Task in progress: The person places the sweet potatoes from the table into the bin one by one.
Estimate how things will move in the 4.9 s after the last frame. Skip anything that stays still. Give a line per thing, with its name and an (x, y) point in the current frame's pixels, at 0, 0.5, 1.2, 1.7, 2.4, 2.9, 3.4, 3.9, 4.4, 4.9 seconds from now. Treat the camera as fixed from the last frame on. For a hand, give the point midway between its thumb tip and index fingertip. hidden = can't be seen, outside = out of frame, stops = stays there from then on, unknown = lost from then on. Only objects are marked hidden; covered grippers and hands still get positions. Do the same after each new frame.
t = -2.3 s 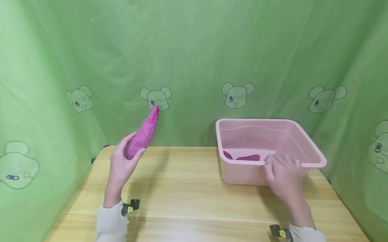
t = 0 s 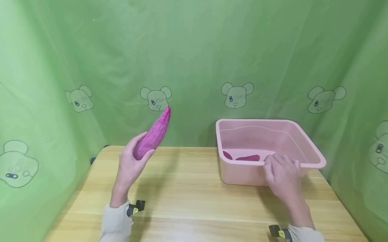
purple sweet potato: (154, 135) (158, 135) (165, 136) (168, 136) (173, 136) (177, 136) (180, 134) (184, 134) (190, 133) (197, 131)
left hand: (161, 141) (164, 141) (172, 143) (174, 143) (179, 142) (182, 142) (186, 141) (190, 141) (194, 140) (201, 138)

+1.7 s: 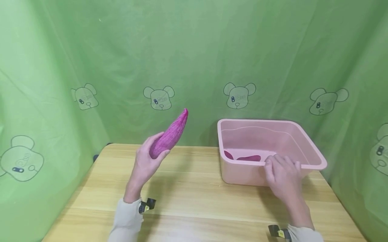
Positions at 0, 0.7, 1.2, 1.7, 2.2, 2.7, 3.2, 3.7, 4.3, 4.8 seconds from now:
purple sweet potato: (170, 135) (175, 135) (179, 135) (182, 133) (186, 133) (192, 132) (198, 130) (206, 130) (215, 132) (221, 132)
left hand: (176, 142) (181, 141) (184, 141) (188, 140) (191, 140) (196, 139) (203, 137) (210, 137) (218, 138) (223, 139)

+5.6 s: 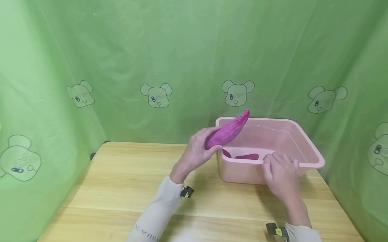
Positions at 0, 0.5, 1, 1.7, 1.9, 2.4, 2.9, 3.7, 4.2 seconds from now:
purple sweet potato: (229, 132) (233, 132) (237, 132) (242, 134) (243, 135) (242, 135) (245, 136) (242, 144) hidden
left hand: (230, 137) (234, 137) (240, 135) (246, 136) (247, 136) (248, 137) (250, 138) (254, 143) unknown

